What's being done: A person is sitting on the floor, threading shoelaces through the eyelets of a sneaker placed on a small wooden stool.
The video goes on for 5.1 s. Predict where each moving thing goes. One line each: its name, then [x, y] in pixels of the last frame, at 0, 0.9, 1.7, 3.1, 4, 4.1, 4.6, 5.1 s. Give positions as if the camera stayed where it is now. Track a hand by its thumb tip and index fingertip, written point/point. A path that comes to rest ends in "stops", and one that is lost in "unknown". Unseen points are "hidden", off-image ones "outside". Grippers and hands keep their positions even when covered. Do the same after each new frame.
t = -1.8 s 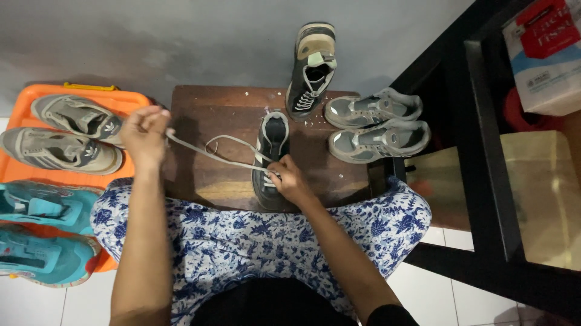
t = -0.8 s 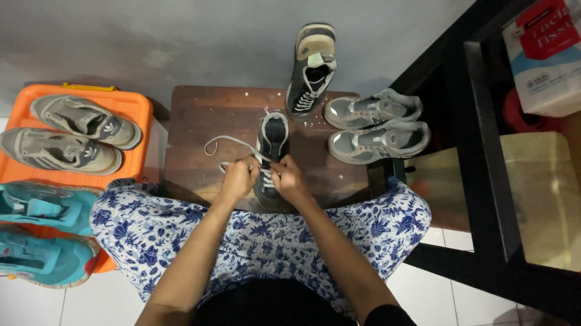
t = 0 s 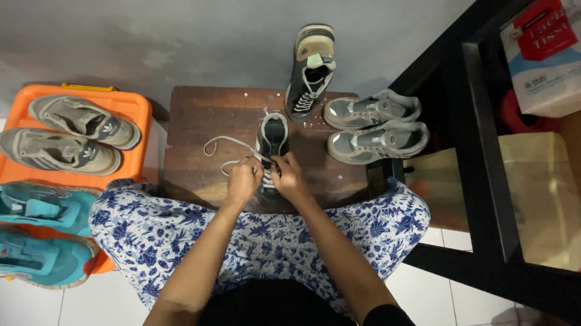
light grey flat shoelace: [256, 158] [256, 159] [260, 163] [260, 164] [270, 165] stops
left hand: [260, 169]/[259, 169] [260, 169]/[261, 170] [256, 168]/[259, 167] [215, 151]/[217, 151] [240, 154]/[243, 154] [242, 155]/[246, 154] [250, 159]/[255, 159] [253, 161]/[257, 162]
right hand: [272, 167]/[272, 160] [272, 163]/[274, 160] [278, 163]/[277, 162] [312, 152]/[309, 150] [365, 138]/[362, 135] [372, 135]/[370, 133] [400, 127]/[398, 125] [411, 125]/[410, 123]

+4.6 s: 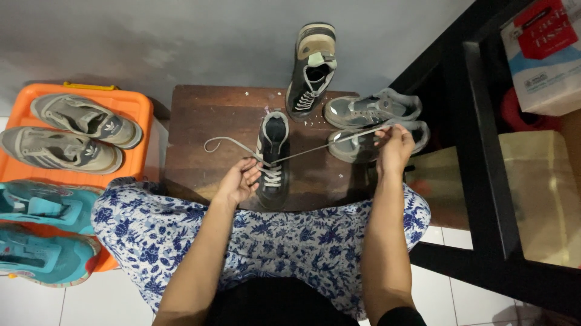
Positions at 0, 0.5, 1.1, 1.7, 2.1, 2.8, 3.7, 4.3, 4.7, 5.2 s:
left hand: [249, 158]/[254, 159] [252, 160]/[256, 161] [253, 158]/[255, 157] [262, 163]/[272, 160] [264, 160]/[267, 159] [265, 162]/[269, 167] [275, 163]/[271, 168] [274, 163]/[275, 164] stops
right hand: [399, 127]/[396, 124] [410, 124]/[409, 122] [426, 122]/[424, 120] [425, 123]/[424, 121] [429, 123]/[428, 120] [428, 124]/[428, 122] [427, 122]/[427, 121] [432, 122]/[431, 121] [433, 122]/[432, 121] [417, 133]/[421, 131]

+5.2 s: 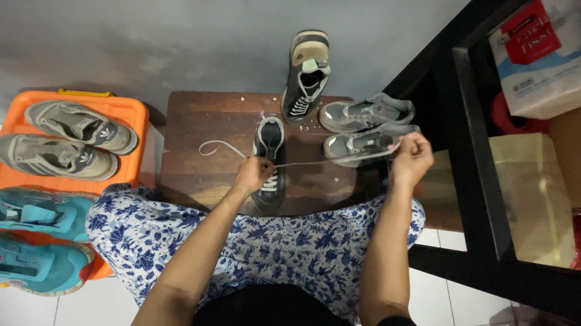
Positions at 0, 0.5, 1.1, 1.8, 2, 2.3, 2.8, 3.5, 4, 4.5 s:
light grey flat shoelace: [278, 166] [278, 168] [276, 168] [275, 169] [274, 169] [273, 171] [273, 169] [268, 167] [264, 165] [262, 164]
left hand: [271, 168]/[272, 167] [273, 171]/[273, 165] [273, 171]/[273, 165] [273, 170]/[274, 166] [270, 169]/[272, 164] [270, 165]/[272, 164] [270, 165]/[269, 163] [252, 165]/[255, 162] [228, 159]/[231, 153] [217, 153]/[218, 148]
right hand: [410, 137]/[413, 134] [328, 163]/[325, 154] [288, 165]/[287, 162] [284, 166]/[282, 164] [282, 166]/[280, 163] [282, 168]/[281, 163] [292, 169]/[289, 160] [303, 167]/[299, 159] [309, 164]/[308, 158] [306, 166]/[307, 158]

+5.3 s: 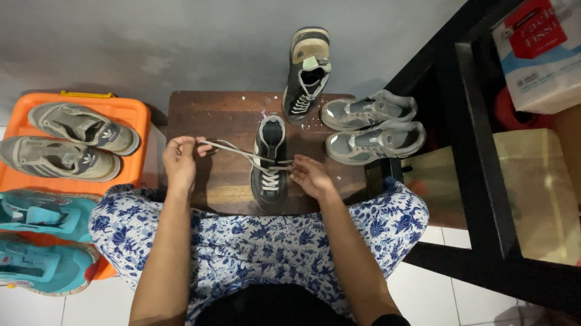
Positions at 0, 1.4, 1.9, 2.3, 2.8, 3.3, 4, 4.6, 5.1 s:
light grey flat shoelace: [256, 159] [243, 156] [243, 154] [243, 155] [242, 154] [242, 155] [241, 153] [253, 152] [258, 153]
left hand: [189, 142]/[190, 139] [138, 134]/[137, 134] [128, 134]/[128, 134] [125, 133]/[125, 134] [125, 133]/[126, 135] [123, 134]/[126, 137] [137, 129]/[139, 130] [173, 117]/[174, 117] [242, 148]/[244, 143]
right hand: [295, 160]/[295, 155] [278, 165]/[282, 157] [277, 166]/[281, 161] [277, 165]/[282, 160] [275, 163]/[281, 158] [276, 163]/[280, 159] [271, 163]/[273, 154] [272, 144]/[271, 149] [288, 135]/[285, 134]

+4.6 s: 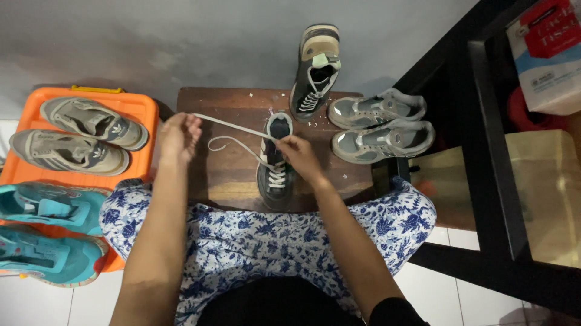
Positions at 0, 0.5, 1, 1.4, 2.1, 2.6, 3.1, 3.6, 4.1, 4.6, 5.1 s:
light grey flat shoelace: [259, 149] [263, 150] [264, 158] [264, 159] [270, 167] [260, 159] [252, 152] [247, 148] [256, 144] [264, 151] [255, 161]
left hand: [180, 114]/[181, 114] [248, 145]/[250, 140] [257, 171]/[254, 167] [248, 161]/[249, 160] [263, 177]/[258, 176] [226, 148]/[222, 149] [195, 117]/[194, 131] [191, 124]/[195, 115] [210, 139]/[210, 138] [233, 167]/[228, 172] [257, 164]/[251, 158]
right hand: [278, 142]/[277, 147] [294, 132]/[291, 132] [295, 140]/[295, 130] [297, 144]/[296, 136] [280, 168]/[276, 166] [280, 167]/[276, 162] [272, 166]/[271, 161] [257, 159]/[258, 162] [266, 148]/[265, 151] [274, 150]/[273, 154] [258, 162]/[255, 164]

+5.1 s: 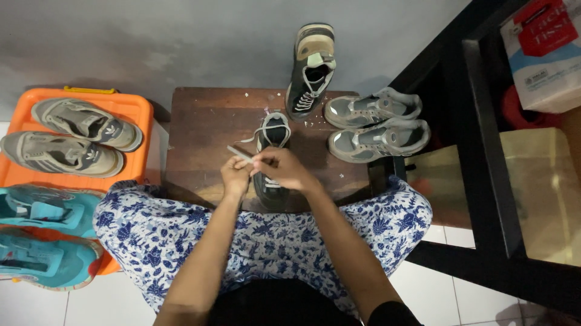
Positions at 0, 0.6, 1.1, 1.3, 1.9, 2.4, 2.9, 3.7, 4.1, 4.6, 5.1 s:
left hand: [254, 164]/[248, 158] [263, 158]/[257, 158] [262, 163]/[259, 163] [262, 164]/[257, 164] [262, 165]/[257, 165] [262, 165]/[257, 167] stops
right hand: [255, 162]/[252, 163] [289, 156]/[287, 150] [282, 155]/[283, 145] [281, 152]/[284, 140] [273, 136]/[274, 138] [264, 149]/[256, 140] [279, 155]/[273, 148] [276, 156]/[274, 150] [275, 159]/[274, 152] [275, 160]/[272, 156] [275, 164]/[273, 158]

